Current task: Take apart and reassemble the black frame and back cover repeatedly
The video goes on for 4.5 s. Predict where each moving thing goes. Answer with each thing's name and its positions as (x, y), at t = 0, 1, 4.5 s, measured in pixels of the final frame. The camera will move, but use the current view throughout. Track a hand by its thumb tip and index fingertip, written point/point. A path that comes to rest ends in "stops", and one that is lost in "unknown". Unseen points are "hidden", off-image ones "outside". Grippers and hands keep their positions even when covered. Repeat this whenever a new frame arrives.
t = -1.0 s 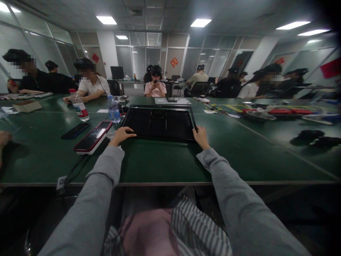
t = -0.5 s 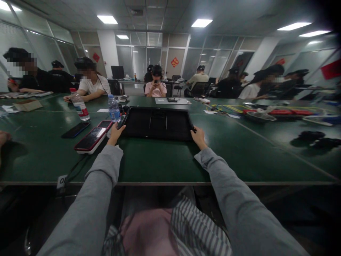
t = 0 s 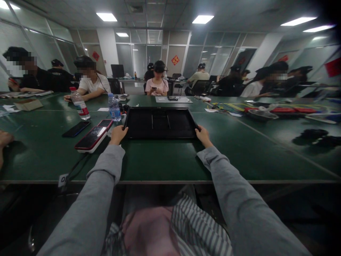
black monitor back cover: (160, 123) (160, 124) (238, 125)

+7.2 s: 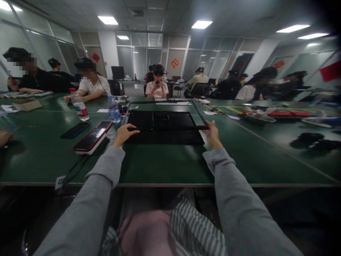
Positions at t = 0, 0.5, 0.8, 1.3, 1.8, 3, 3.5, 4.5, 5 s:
black rectangular bezel frame: (164, 114) (162, 121) (162, 126) (162, 126) (160, 123) (160, 124) (160, 124) (213, 127) (247, 128)
black monitor back cover: (164, 126) (164, 126) (164, 126) (162, 127) (160, 124) (160, 125) (160, 125) (210, 127) (245, 129)
left hand: (138, 132)/(135, 129) (141, 138)/(137, 135) (141, 141)/(137, 139) (128, 133)/(125, 134) (129, 130)/(127, 130) (128, 130)/(126, 130) (126, 127)/(125, 130) (124, 128)/(124, 127) (124, 128)/(124, 127)
right hand: (208, 121)/(202, 123) (198, 129)/(199, 127) (200, 134)/(200, 130) (197, 135)/(196, 132) (196, 132)/(196, 129) stops

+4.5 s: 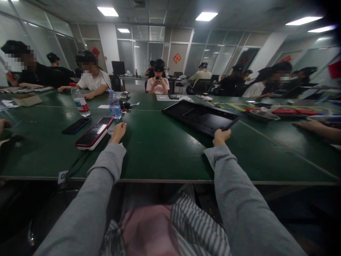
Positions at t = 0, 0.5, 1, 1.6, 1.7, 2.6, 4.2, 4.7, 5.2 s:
black rectangular bezel frame: (216, 123) (250, 125) (225, 112) (195, 96) (187, 100) (159, 121) (163, 122) (165, 110) (162, 104)
black monitor back cover: (213, 124) (249, 126) (251, 127) (251, 127) (251, 127) (251, 127) (251, 127) hidden hidden
left hand: (125, 124)/(125, 123) (125, 124)/(125, 123) (126, 124)/(126, 124) (128, 124)/(127, 122) (129, 123)/(128, 121) (125, 125)/(125, 126) (141, 132)/(138, 130) (140, 127)/(137, 126) (139, 122)/(135, 122)

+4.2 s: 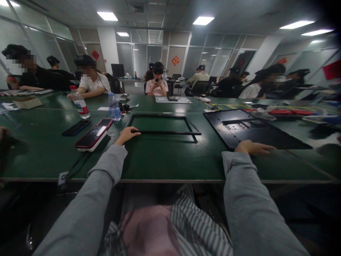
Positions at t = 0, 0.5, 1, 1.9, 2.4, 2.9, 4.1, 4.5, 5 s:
black rectangular bezel frame: (161, 124) (163, 112) (160, 106) (160, 118) (160, 120) stops
black monitor back cover: (246, 128) hidden hidden (160, 120) stops
left hand: (140, 133)/(137, 132) (139, 128)/(136, 127) (138, 123)/(134, 124) (138, 131)/(136, 128) (139, 132)/(137, 130) (132, 127)/(131, 123) (128, 128)/(127, 125) stops

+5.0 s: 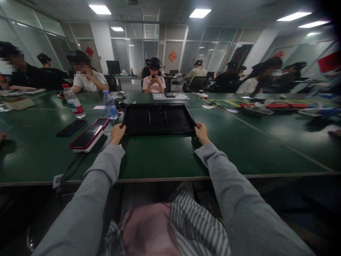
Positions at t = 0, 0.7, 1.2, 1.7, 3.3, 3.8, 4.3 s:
right hand: (195, 128)/(195, 124) (195, 127)/(195, 124) (195, 127)/(194, 124) (195, 127)/(194, 124) (195, 127)/(195, 124) (192, 130)/(194, 124) (187, 124)/(189, 119)

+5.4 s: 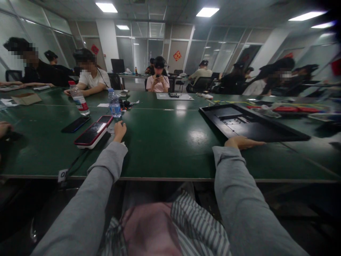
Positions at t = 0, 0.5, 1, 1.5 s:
black rectangular bezel frame: hidden hidden (242, 100) (190, 97)
black monitor back cover: (211, 123) (247, 125) stops

